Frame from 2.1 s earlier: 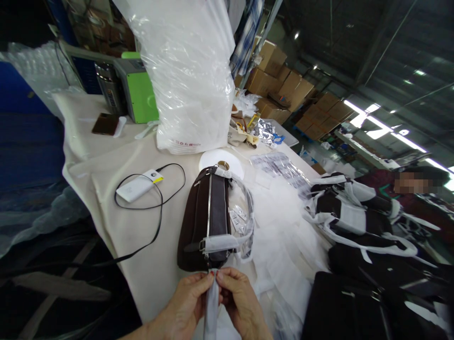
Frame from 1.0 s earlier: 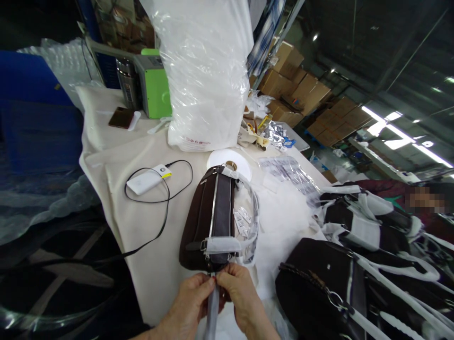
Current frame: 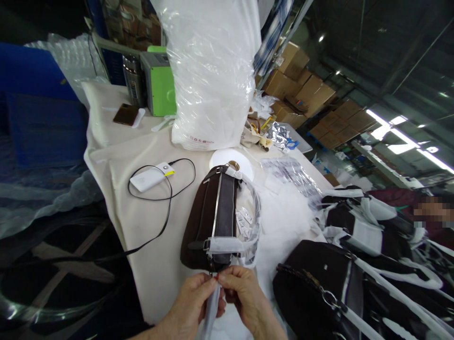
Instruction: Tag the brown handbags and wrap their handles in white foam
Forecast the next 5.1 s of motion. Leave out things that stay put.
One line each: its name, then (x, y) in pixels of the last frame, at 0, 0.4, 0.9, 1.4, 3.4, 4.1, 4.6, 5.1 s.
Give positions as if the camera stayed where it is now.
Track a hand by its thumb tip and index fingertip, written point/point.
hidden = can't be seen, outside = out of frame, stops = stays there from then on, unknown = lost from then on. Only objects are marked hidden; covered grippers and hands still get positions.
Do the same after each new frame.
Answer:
narrow white foam sleeve: (211, 310) (213, 309) (210, 311) (206, 308) (191, 308) (195, 310) (198, 310) (208, 303)
left hand: (222, 277)/(219, 289) (223, 275)/(220, 285) (225, 275)/(218, 287) (220, 278)/(215, 293) (212, 288)/(216, 281) unknown
right hand: (220, 278)/(222, 282) (221, 279)/(222, 283) (222, 279)/(222, 281) (217, 277)/(217, 283) outside outside (221, 285)/(216, 298) (219, 278)/(220, 294)

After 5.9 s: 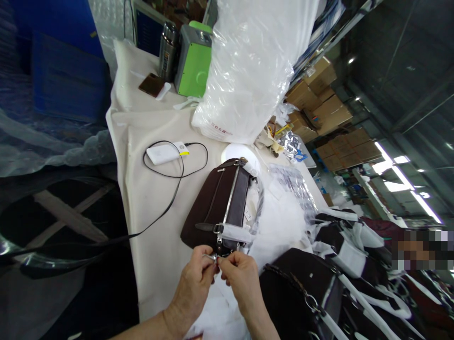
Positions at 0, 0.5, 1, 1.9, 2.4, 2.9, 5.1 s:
narrow white foam sleeve: (212, 260) (216, 266) (199, 289) (211, 303) (214, 298) (210, 292) (235, 292)
left hand: (217, 262)/(214, 255) (216, 265)/(220, 265) (218, 272)/(219, 268) (220, 269)/(221, 268) (221, 267)/(220, 266) (219, 270)/(220, 266) (264, 228)/(260, 233)
right hand: (220, 258)/(222, 271) (221, 258)/(223, 270) (229, 265)/(225, 270) (221, 260)/(224, 258) (235, 269)/(229, 260) (222, 259)/(217, 261) unknown

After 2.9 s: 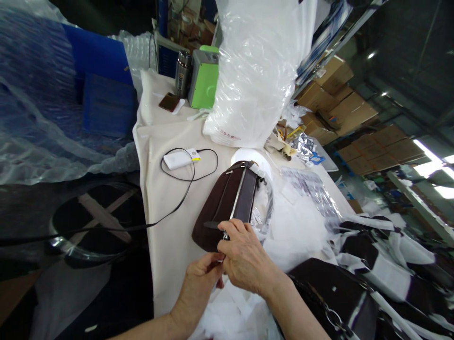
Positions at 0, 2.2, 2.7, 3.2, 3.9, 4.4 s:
brown handbag with foam-wrapped handles: (228, 204) (230, 207) (221, 210) (221, 213) (228, 215) (230, 218)
narrow white foam sleeve: (215, 283) (238, 283) stops
left hand: (226, 266)/(228, 263) (272, 228)/(268, 232) (267, 183)/(267, 176) (261, 179)/(254, 173) (259, 168)/(241, 171) (266, 166)/(253, 178)

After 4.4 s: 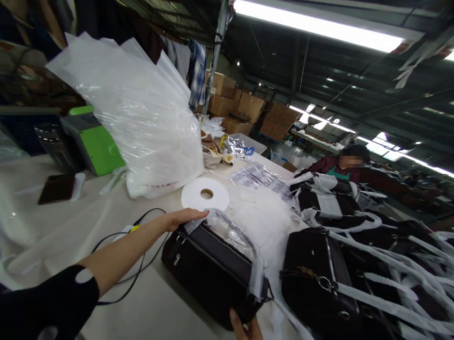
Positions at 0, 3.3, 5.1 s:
brown handbag with foam-wrapped handles: (213, 270) (188, 291) (187, 292)
left hand: (211, 211)/(208, 221) (263, 310)/(265, 284) unknown
right hand: (235, 307)/(239, 299) (313, 277)/(304, 264) unknown

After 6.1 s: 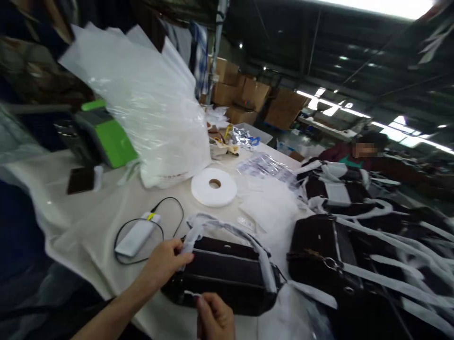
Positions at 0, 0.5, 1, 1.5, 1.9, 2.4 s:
brown handbag with foam-wrapped handles: (220, 274) (224, 275) (226, 274) (228, 274) stops
left hand: (190, 255)/(177, 260) (194, 254)/(180, 258) (193, 256)/(180, 260) (193, 258)/(179, 262) (194, 261)/(179, 264) (189, 275)/(184, 273)

